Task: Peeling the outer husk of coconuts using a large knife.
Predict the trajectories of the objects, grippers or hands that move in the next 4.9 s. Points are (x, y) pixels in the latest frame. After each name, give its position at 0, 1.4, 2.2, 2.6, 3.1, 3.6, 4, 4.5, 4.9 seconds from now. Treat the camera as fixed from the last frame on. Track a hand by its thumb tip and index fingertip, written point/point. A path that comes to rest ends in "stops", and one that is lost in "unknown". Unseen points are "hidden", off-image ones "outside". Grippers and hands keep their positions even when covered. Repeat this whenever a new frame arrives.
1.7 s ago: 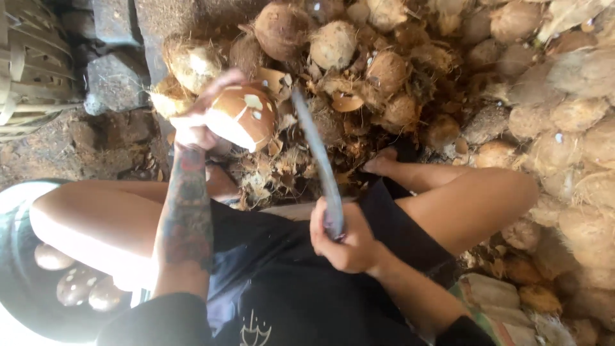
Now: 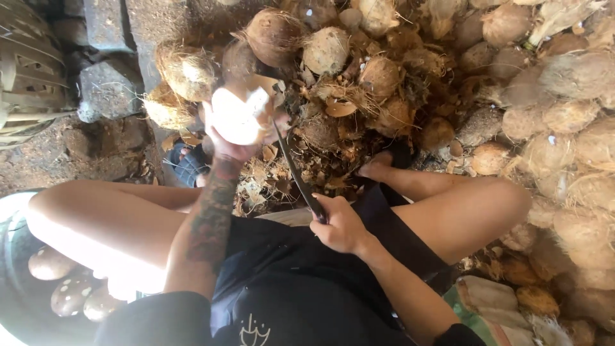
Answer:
shelled coconut with brown skin and white flesh: (242, 113) (256, 131) (286, 141) (281, 138) (265, 140) (256, 134) (251, 141) (243, 138) (248, 128)
large curved knife: (296, 173) (344, 148) (368, 146) (323, 168) (305, 164) (314, 154) (314, 159) (311, 143) (290, 158)
left hand: (206, 101)/(239, 92) (237, 111)/(247, 101) (268, 122)/(285, 122) (255, 117)/(285, 114) (243, 125)/(266, 115) (223, 115)/(255, 104) (229, 125)/(253, 109) (213, 127)/(247, 107) (214, 120)/(240, 108)
right hand: (315, 223)/(320, 224) (326, 192)/(331, 202) (336, 196)/(332, 206) (338, 199)/(338, 206) (322, 192)/(322, 183) (314, 182)/(319, 190) (317, 187)/(326, 189) (322, 186)/(327, 184) (299, 189)/(309, 189)

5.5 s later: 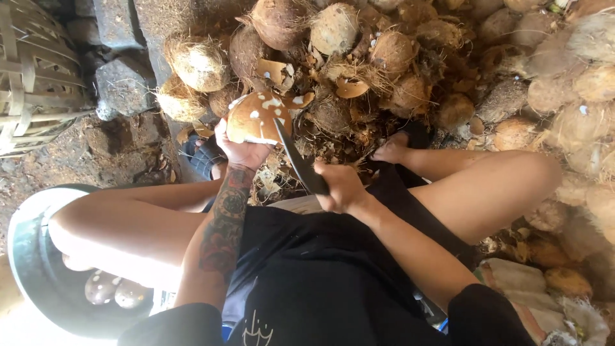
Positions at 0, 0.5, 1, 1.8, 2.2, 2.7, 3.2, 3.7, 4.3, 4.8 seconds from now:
shelled coconut with brown skin and white flesh: (258, 119) (263, 127) (282, 124) (290, 128) (284, 131) (272, 125) (270, 120) (274, 118) (278, 123) (278, 128)
large curved knife: (299, 161) (304, 138) (331, 122) (305, 142) (381, 101) (297, 152) (303, 131) (310, 127) (292, 156) (308, 125)
left hand: (221, 116)/(249, 100) (225, 126)/(248, 110) (239, 115)/(272, 85) (283, 125)/(283, 102) (265, 116)/(286, 104) (243, 113)/(265, 104) (247, 111)/(260, 101) (249, 111)/(259, 102) (254, 107)/(265, 101) (265, 111)/(269, 104)
right hand: (315, 185)/(322, 184) (313, 174)/(319, 177) (314, 142)/(307, 144) (326, 156)/(328, 156) (354, 131)/(357, 139) (318, 163)/(323, 164) (316, 158)/(320, 159) (321, 153)/(325, 159) (310, 168)/(314, 167) (315, 155)/(317, 155)

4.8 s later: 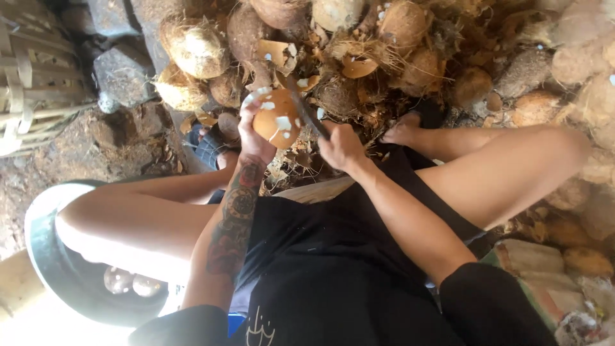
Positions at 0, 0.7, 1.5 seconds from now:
large curved knife: (307, 111) (301, 111) (315, 101)
left hand: (258, 101)/(262, 92) (275, 107)/(271, 90) (255, 97)/(271, 92)

